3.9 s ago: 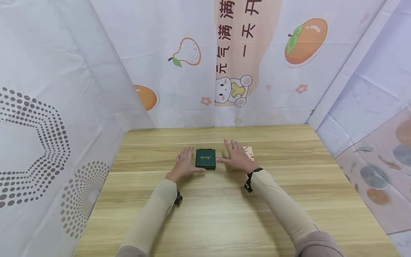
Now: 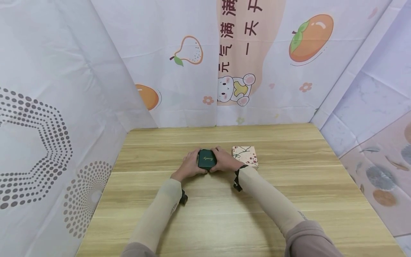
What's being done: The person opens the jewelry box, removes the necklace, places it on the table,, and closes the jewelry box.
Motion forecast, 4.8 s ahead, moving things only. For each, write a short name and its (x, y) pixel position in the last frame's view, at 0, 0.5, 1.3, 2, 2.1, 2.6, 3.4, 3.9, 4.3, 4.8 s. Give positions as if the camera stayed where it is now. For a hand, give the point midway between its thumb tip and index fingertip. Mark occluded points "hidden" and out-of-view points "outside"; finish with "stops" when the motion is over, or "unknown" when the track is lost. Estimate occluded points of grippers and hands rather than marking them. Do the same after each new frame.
green jewelry box lid: (207, 158) (209, 159) (213, 162) (217, 166) (217, 166) (219, 168) (219, 165) (224, 161) (229, 160) (237, 160)
dark green jewelry box base: hidden hidden hidden hidden hidden hidden (217, 178) (215, 171) stops
left hand: (203, 160) (204, 160) (207, 164) (212, 169) (212, 170) (214, 172) (213, 172) (210, 171) stops
right hand: (208, 161) (210, 161) (213, 164) (218, 169) (218, 170) (219, 171) (219, 169) (224, 164) (230, 163) (238, 162)

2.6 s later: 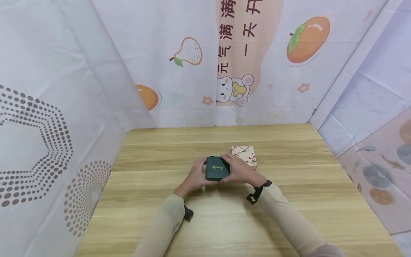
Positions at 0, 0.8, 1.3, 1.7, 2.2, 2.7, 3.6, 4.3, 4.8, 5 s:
green jewelry box lid: (218, 167) (218, 165) (223, 160) (228, 159) (236, 159) (241, 163) (233, 185) (221, 205) (219, 210) (219, 210)
dark green jewelry box base: hidden (216, 178) (214, 170) (215, 168) (214, 168) (213, 168) (209, 164) stops
left hand: (213, 172) (212, 171) (209, 170) (208, 171) (207, 171) (206, 170) stops
right hand: (218, 171) (218, 168) (223, 163) (229, 162) (237, 162) (242, 167) (234, 188) (222, 209) (220, 213) (220, 215)

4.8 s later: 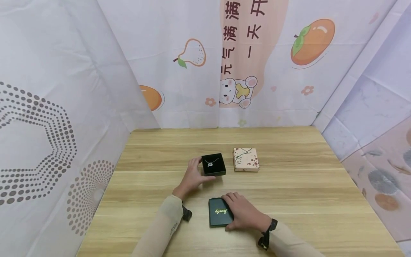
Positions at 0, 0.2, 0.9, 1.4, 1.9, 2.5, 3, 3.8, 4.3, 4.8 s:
right hand: (222, 215) (221, 217) (221, 210) (224, 202) (226, 195) (228, 182) (226, 173) (222, 167) stops

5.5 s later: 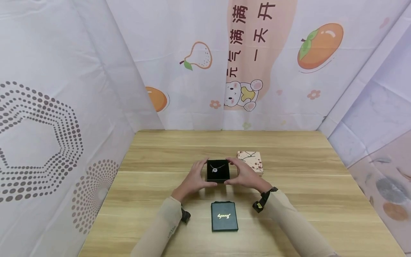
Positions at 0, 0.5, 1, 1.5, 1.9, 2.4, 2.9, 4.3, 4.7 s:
dark green jewelry box base: (218, 171) (218, 169) (216, 169) (214, 166) stops
black foam insert: (218, 170) (217, 169) (217, 169) (214, 165) (213, 163) (212, 164) stops
right hand: (224, 172) (223, 170) (222, 171) (219, 166) (217, 165) (216, 166) (216, 166) (215, 161) (212, 160)

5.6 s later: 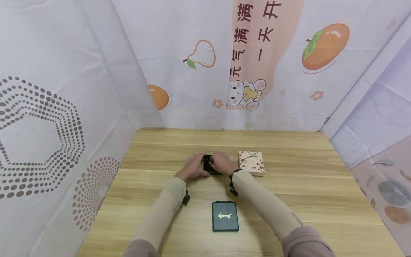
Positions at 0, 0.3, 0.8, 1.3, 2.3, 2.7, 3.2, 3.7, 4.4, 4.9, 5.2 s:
dark green jewelry box base: (212, 166) (213, 166) (215, 167) (215, 168) (215, 168) (216, 168) (218, 170) (216, 169) (218, 172) stops
silver pendant necklace: (211, 162) (212, 162) (212, 160) (214, 157) (214, 157) (214, 157) (215, 157) (215, 157) (214, 155) (215, 152) (215, 151)
left hand: (208, 165) (208, 166) (208, 165) (209, 165) (208, 163) (208, 159) (208, 160) (208, 161) (207, 158) stops
right hand: (209, 165) (210, 165) (211, 164) (212, 161) (212, 161) (212, 162) (213, 163) (213, 162) (214, 158) (213, 155) (213, 154)

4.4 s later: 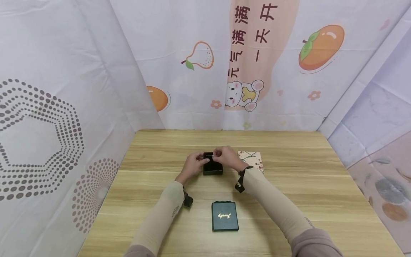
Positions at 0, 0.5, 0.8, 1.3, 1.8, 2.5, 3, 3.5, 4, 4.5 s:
silver pendant necklace: (213, 156) (213, 152) (214, 151) (215, 150) (213, 150) (218, 145) (222, 141) (223, 133) (223, 128) (224, 120)
black foam insert: (213, 161) (213, 161) (213, 161) (217, 163) (217, 163) (216, 162) (214, 163) (214, 169) stops
left hand: (206, 159) (206, 156) (207, 157) (210, 158) (210, 159) (209, 162) (205, 164) (206, 167) (207, 172) (208, 171)
right hand: (213, 158) (212, 155) (212, 154) (213, 152) (211, 151) (216, 142) (221, 138) (222, 128) (221, 122) (223, 115)

